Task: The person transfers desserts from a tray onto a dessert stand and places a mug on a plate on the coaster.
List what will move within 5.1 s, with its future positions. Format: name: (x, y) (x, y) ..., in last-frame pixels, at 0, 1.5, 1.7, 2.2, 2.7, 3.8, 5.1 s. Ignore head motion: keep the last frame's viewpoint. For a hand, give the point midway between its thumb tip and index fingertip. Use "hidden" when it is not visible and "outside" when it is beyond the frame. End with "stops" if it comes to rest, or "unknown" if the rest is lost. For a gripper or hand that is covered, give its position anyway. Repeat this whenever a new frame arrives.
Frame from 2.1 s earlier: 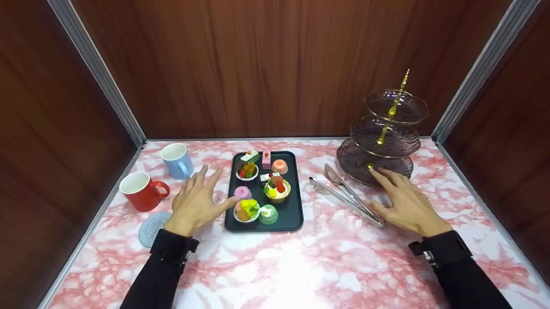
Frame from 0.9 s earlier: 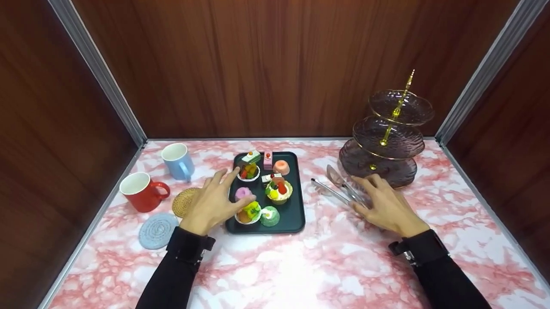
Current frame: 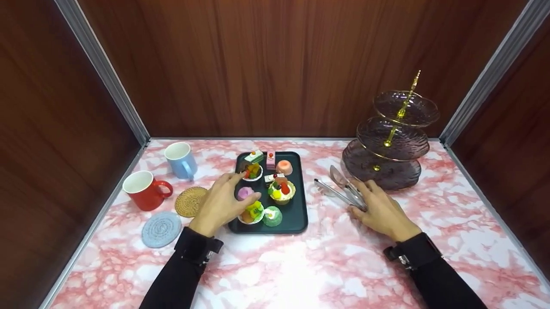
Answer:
metal serving tongs: (348, 194) (346, 193) (347, 192) (346, 187) (340, 182) (324, 185) (313, 196)
left hand: (255, 182) (240, 182) (239, 182) (236, 186) (235, 190) (238, 197) (237, 197)
right hand: (354, 192) (353, 190) (354, 189) (353, 185) (348, 180) (335, 183) (329, 197)

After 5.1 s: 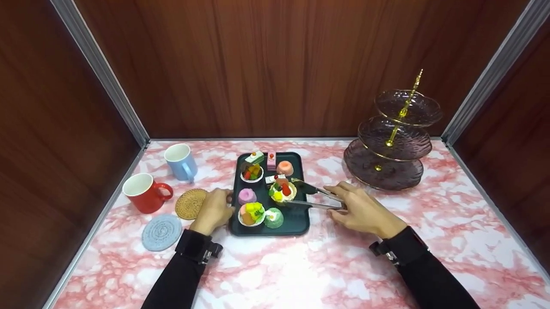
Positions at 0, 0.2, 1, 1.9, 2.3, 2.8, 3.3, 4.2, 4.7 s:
metal serving tongs: (315, 197) (314, 198) (313, 198) (310, 200) (310, 199) (312, 199) (315, 198) (328, 185) (337, 179)
fruit tart with strawberry and cream: (283, 191) (283, 191) (283, 191) (280, 190) (280, 189) (282, 189) (283, 188) (298, 171) (308, 163)
right hand: (331, 198) (331, 199) (328, 198) (326, 202) (328, 204) (331, 204) (333, 202) (346, 196) (354, 185)

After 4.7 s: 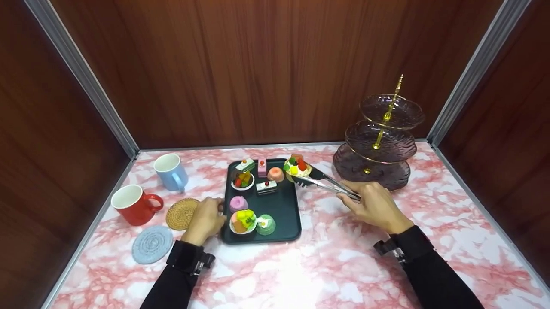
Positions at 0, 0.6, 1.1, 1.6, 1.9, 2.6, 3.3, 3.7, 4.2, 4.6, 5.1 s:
metal serving tongs: (327, 184) (338, 175) (348, 172) (356, 170) (359, 171) (365, 171) (363, 172) stops
fruit tart with strawberry and cream: (297, 168) (311, 159) (324, 153) (336, 150) (341, 150) (350, 153) stops
right hand: (343, 189) (352, 182) (362, 178) (369, 176) (372, 177) (379, 180) (377, 179) (378, 181) (379, 186) (379, 186) (375, 185)

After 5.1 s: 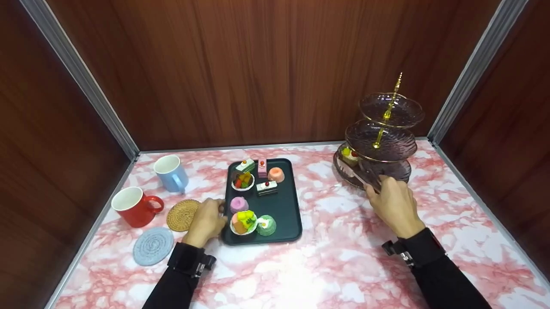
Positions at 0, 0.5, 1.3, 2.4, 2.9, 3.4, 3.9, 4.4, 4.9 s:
metal serving tongs: (361, 175) (354, 176) (327, 185) (295, 209) (285, 218) (280, 220) (276, 222) (271, 223) (270, 224)
right hand: (375, 184) (366, 184) (341, 190) (311, 211) (302, 219) (297, 220) (293, 221) (288, 223) (287, 223)

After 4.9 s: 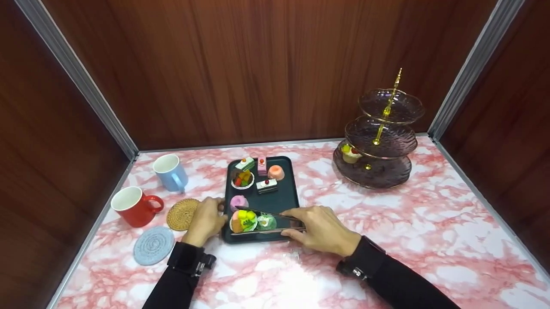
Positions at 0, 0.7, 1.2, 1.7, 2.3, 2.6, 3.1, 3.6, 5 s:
metal serving tongs: (270, 222) (270, 223) (271, 219) (279, 211) (293, 199) (301, 196) (318, 190) (340, 184) (380, 180)
white cupcake with yellow and green topping: (243, 221) (244, 221) (244, 215) (251, 205) (267, 193) (274, 188) (292, 182) (315, 174) (356, 166)
right hand: (287, 221) (288, 222) (290, 219) (297, 212) (310, 203) (318, 199) (334, 195) (356, 190) (394, 186)

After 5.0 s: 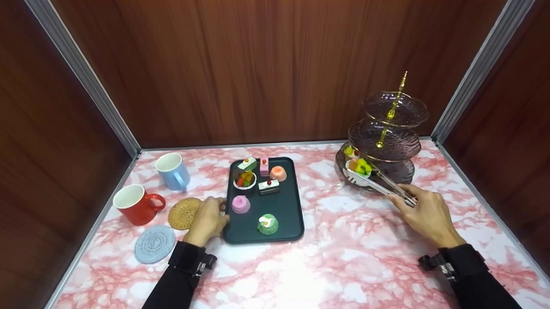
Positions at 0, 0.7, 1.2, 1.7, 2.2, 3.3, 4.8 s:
metal serving tongs: (382, 183) (400, 184) (411, 180) (414, 176) (412, 174) (420, 176) (397, 185)
white cupcake with yellow and green topping: (359, 168) (377, 170) (395, 168) stops
right hand: (397, 189) (414, 191) (426, 188) (427, 183) (425, 181) (431, 183) (413, 193)

